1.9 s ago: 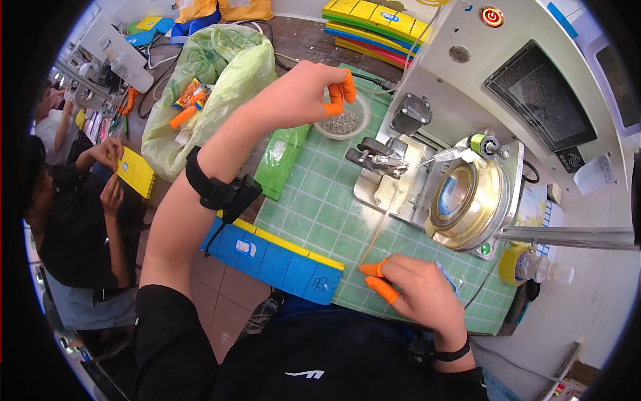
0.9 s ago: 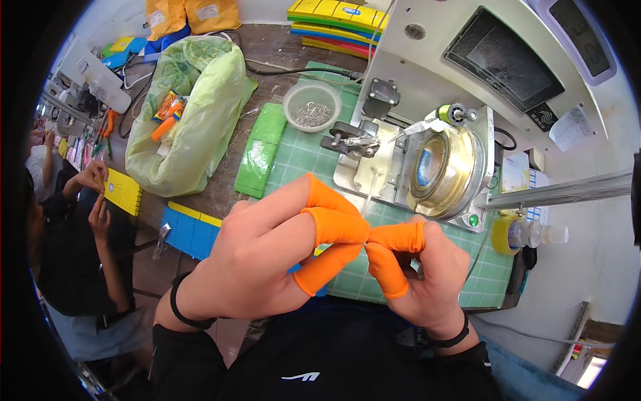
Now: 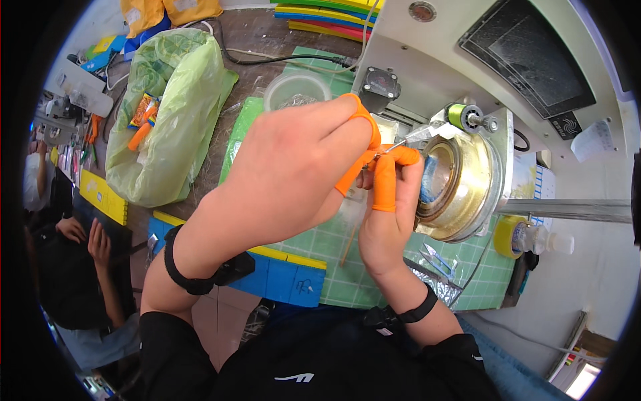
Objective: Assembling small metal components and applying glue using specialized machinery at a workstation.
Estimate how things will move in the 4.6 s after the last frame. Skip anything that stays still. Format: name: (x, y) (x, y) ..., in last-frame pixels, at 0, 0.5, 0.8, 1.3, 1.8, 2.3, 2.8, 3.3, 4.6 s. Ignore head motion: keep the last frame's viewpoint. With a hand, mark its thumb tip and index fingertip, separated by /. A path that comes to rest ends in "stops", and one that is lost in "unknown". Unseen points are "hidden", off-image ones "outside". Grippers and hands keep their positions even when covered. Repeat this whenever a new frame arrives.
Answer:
left hand: (339, 157)/(360, 140) (334, 167)/(352, 146) (324, 189)/(346, 166) (328, 186)/(359, 165) (324, 177)/(355, 161) (294, 169)/(307, 148) (329, 274)/(346, 238) (426, 360)/(436, 348) unknown
right hand: (379, 163)/(375, 150) (373, 163)/(386, 151) (375, 161)/(384, 153) (381, 163)/(385, 152) (401, 181)/(380, 169) (419, 308)/(413, 308) (392, 324)/(372, 299) (447, 395)/(444, 336) unknown

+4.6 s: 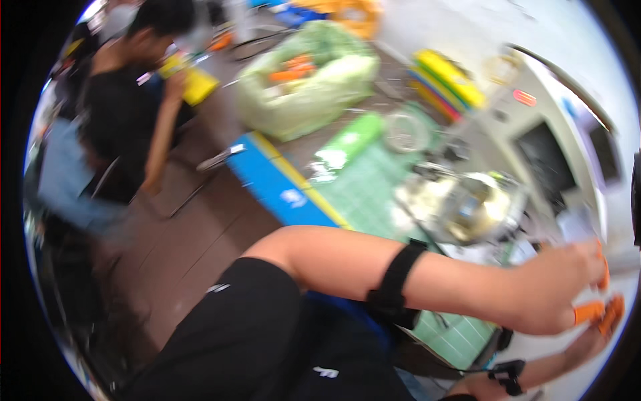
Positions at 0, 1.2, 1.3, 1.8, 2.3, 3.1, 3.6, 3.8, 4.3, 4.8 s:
left hand: (585, 313)/(588, 291) (580, 323)/(579, 316) (582, 316)/(580, 309) (589, 301)/(584, 292) (583, 300)/(590, 280) outside (384, 343)/(408, 325) (399, 299)/(411, 272) (395, 269)/(406, 261) (384, 190)/(403, 154)
right hand: (614, 306)/(616, 297) (574, 351)/(566, 341) (576, 350)/(567, 340) (584, 355)/(579, 346) (556, 370)/(569, 365) (418, 311)/(424, 309) (410, 289)/(417, 284) (384, 308)/(391, 294) (368, 332)/(390, 320) (482, 251)/(488, 252)

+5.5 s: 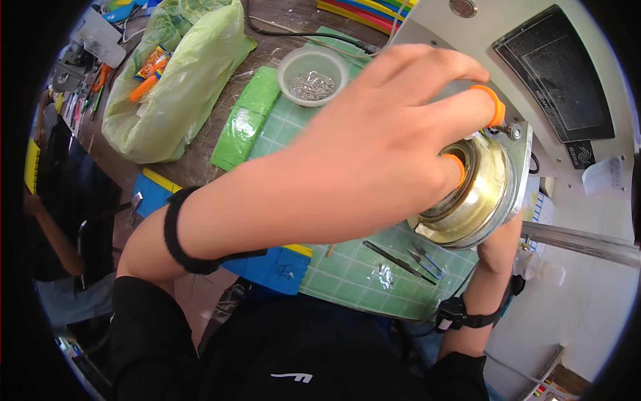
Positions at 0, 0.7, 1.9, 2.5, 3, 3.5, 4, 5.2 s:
left hand: (422, 179)/(432, 161) (365, 195)/(409, 165) (303, 126)/(323, 108) (268, 111)/(279, 95) (277, 114)/(286, 98) (356, 73)/(349, 88) (391, 47)/(401, 74) (373, 132)/(391, 122)
right hand: (464, 195)/(473, 172) (469, 220)/(474, 210) (493, 224)/(500, 216) (521, 254)/(529, 248) (494, 252)/(501, 245) (446, 347)/(451, 318) (382, 179)/(405, 146) (399, 137)/(401, 123)

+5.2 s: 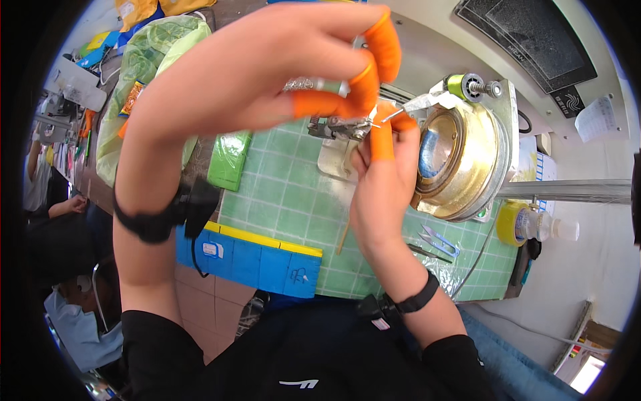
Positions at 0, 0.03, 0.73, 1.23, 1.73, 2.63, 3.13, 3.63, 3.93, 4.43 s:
wooden glue applicator stick: (345, 233) (345, 233) (345, 233) (345, 233) (345, 233) (408, 218) (391, 223) (356, 220) stops
left hand: (350, 119)/(366, 104) (340, 132)/(353, 116) (285, 270)/(291, 252) (335, 171)/(356, 155) (349, 263)/(361, 247) (335, 246)/(340, 235) (335, 247)/(339, 235) (337, 245)/(344, 238) (334, 255)/(341, 247) (327, 256)/(329, 248)
right hand: (380, 120)/(379, 106) (377, 127)/(377, 113) (379, 120)/(379, 114) (369, 153)/(370, 147) (360, 251)/(345, 222) (396, 279)/(402, 244) (375, 278)/(385, 238) (465, 242)/(483, 212) (489, 249)/(505, 219) (468, 237)/(477, 206)

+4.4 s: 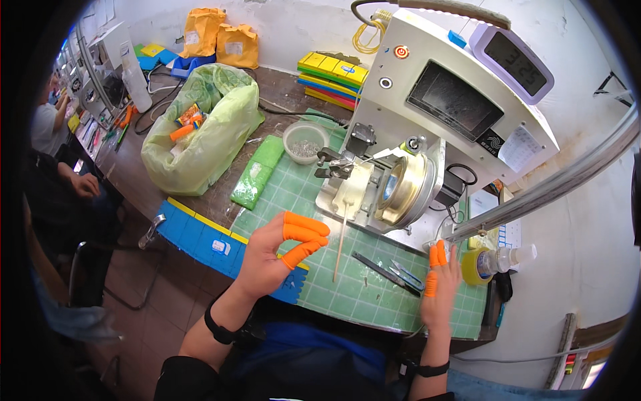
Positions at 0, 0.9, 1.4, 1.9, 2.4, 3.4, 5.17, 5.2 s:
left hand: (319, 249)/(321, 241) (280, 131)/(296, 124) (269, 129)/(286, 123) (263, 131)/(286, 121) (265, 128)/(287, 121) (299, 138)/(308, 135) (307, 138)/(316, 138) (307, 139)/(315, 138)
right hand: (432, 270)/(439, 247) (468, 303)/(453, 310) (514, 387)/(498, 381) (523, 393)/(513, 393) outside/(513, 400) (552, 336)/(560, 319) (546, 338)/(555, 323) (545, 338)/(554, 322)

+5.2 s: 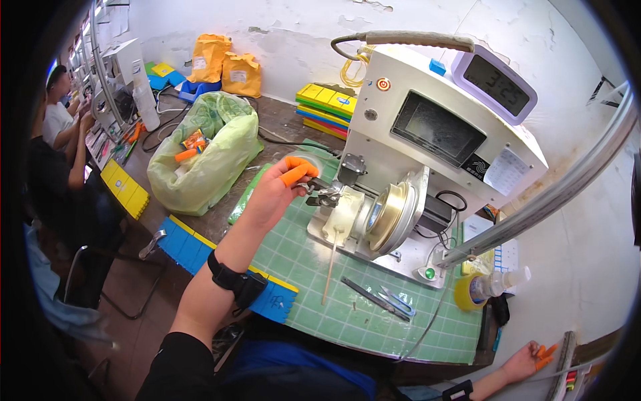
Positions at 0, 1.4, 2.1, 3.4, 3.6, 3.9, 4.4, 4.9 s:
blue thread snips: (397, 302) (397, 302) (397, 302) (336, 316) (335, 270) (349, 236) (349, 231) (336, 282)
left hand: (300, 168)/(309, 168) (302, 168)/(310, 166) (286, 163)/(299, 158) (337, 193)/(339, 194) (336, 197)/(338, 197) (337, 196)/(337, 195) (335, 196)/(338, 193) (322, 170)/(331, 172)
right hand: (546, 359)/(555, 342) (550, 358)/(535, 360) (553, 360)/(543, 361) (334, 318)/(326, 319) (344, 249)/(316, 277) (363, 224)/(333, 236) (363, 223)/(340, 223) (345, 286)/(327, 288)

